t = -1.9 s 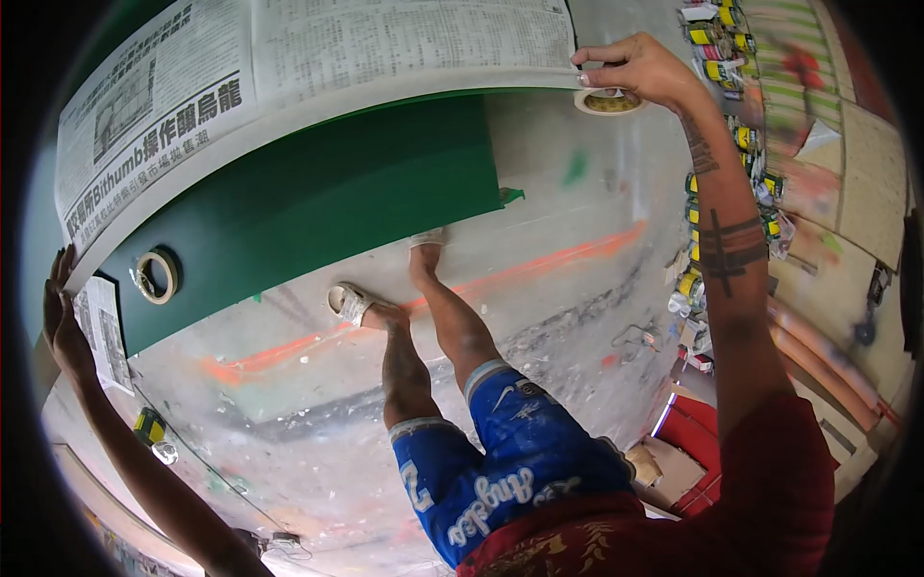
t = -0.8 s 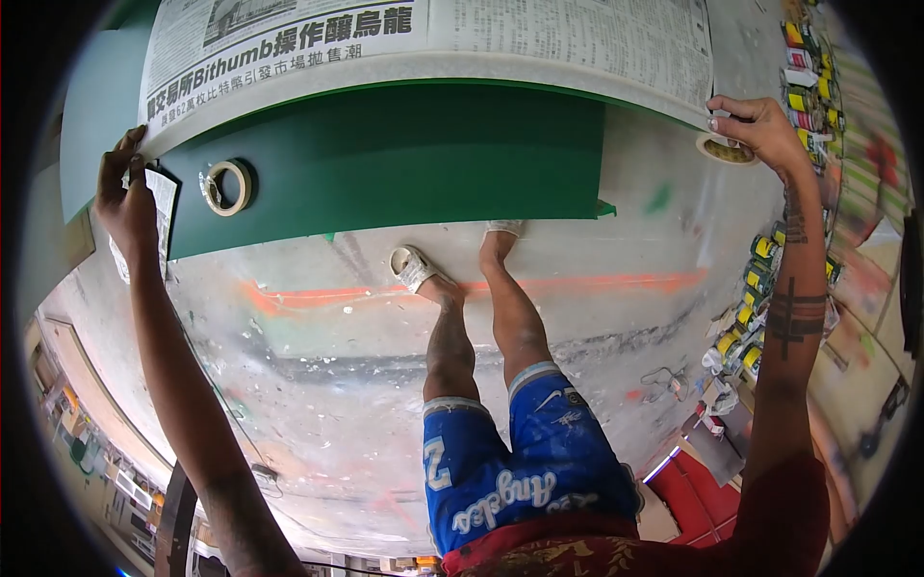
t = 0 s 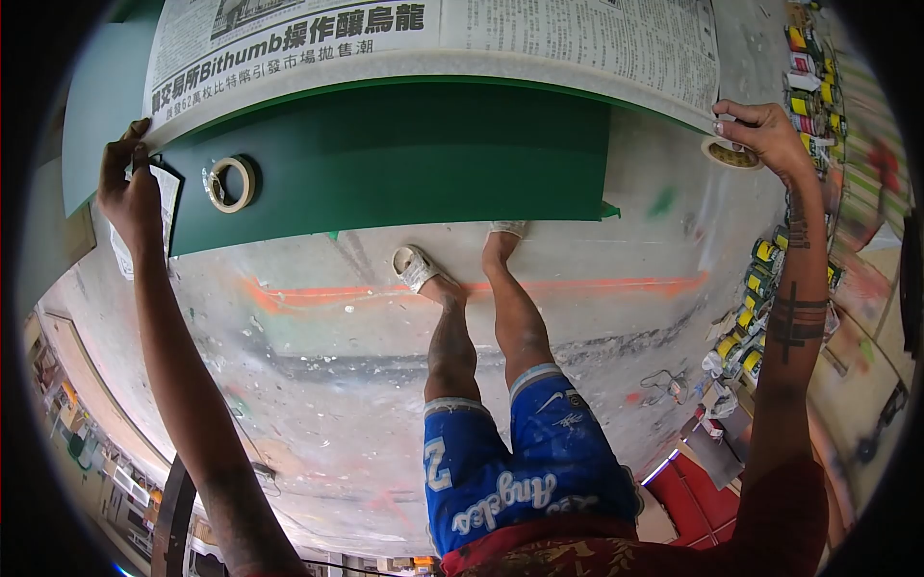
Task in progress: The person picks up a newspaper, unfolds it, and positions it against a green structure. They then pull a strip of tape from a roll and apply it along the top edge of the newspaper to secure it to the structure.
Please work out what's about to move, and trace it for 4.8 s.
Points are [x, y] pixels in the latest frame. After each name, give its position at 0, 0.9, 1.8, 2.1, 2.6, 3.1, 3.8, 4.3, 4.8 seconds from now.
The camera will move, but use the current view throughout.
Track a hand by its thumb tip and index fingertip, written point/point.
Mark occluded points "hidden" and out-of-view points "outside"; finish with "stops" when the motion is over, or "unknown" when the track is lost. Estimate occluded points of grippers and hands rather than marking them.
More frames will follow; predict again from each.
newspaper sheet with bold Bithumb headline: [439, 17] outside outside outside outside outside outside outside outside
right hand: [720, 129]/[714, 114] [722, 129]/[717, 115] [722, 128]/[718, 114] [722, 129]/[718, 115] [723, 128]/[718, 116] [721, 128]/[718, 115] [723, 130]/[719, 118] [733, 97]/[731, 77] [203, 123]/[175, 106]

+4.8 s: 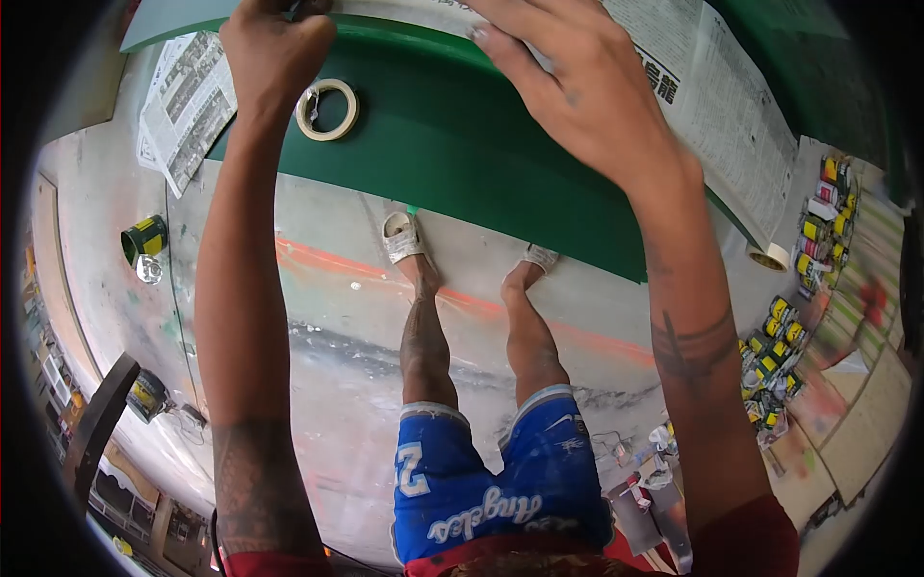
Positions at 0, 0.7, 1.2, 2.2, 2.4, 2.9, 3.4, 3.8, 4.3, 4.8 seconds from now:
left hand: [311, 2]/outside [295, 19]/[307, 2] [299, 21]/[308, 5] outside outside outside [300, 6]/outside [304, 22]/outside [291, 21]/outside [303, 1]/outside
right hand: [506, 38]/outside [477, 21]/outside stops

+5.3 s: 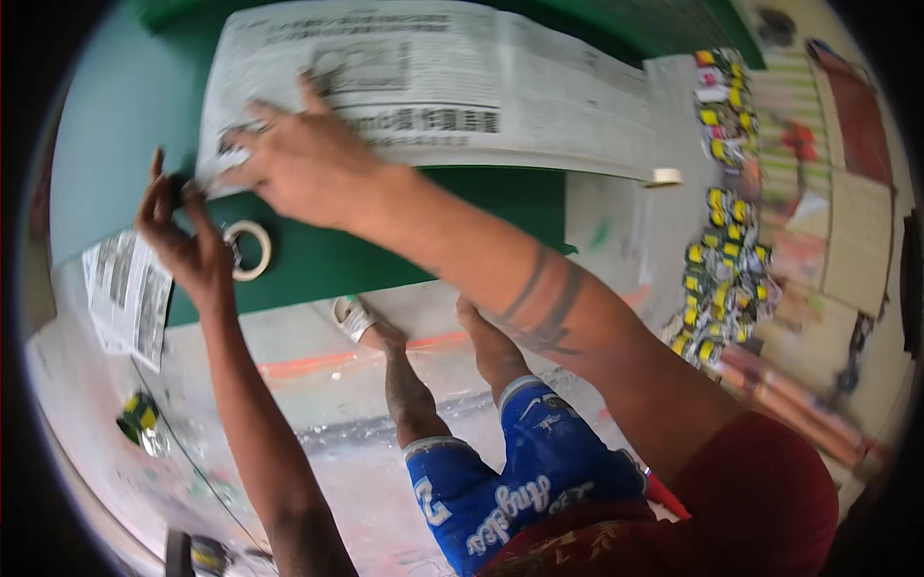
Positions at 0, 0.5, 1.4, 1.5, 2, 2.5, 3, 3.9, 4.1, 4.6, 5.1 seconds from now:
roll of masking tape: [664, 177] [664, 177] [664, 177] [664, 177] [664, 177] [664, 177] [664, 177] [671, 179] [641, 181] [632, 199] [632, 200]
left hand: [196, 185]/[164, 177] [213, 169]/[180, 163] [468, 187]/[432, 130] [450, 183]/[410, 125] [315, 150]/[227, 142] [250, 159]/[171, 167] [436, 135]/[365, 91] [639, 169]/[623, 116] [659, 172]/[650, 128] [648, 168]/[643, 126] [652, 171]/[644, 126]
right hand: [253, 177]/[225, 184] [322, 158]/[306, 129] [507, 195]/[500, 137] [531, 192]/[525, 138] [604, 183]/[605, 141] [616, 183]/[618, 143] [531, 207]/[515, 147] [692, 162]/[686, 149] [673, 171]/[662, 162] [653, 175]/[642, 175] [653, 170]/[645, 173]

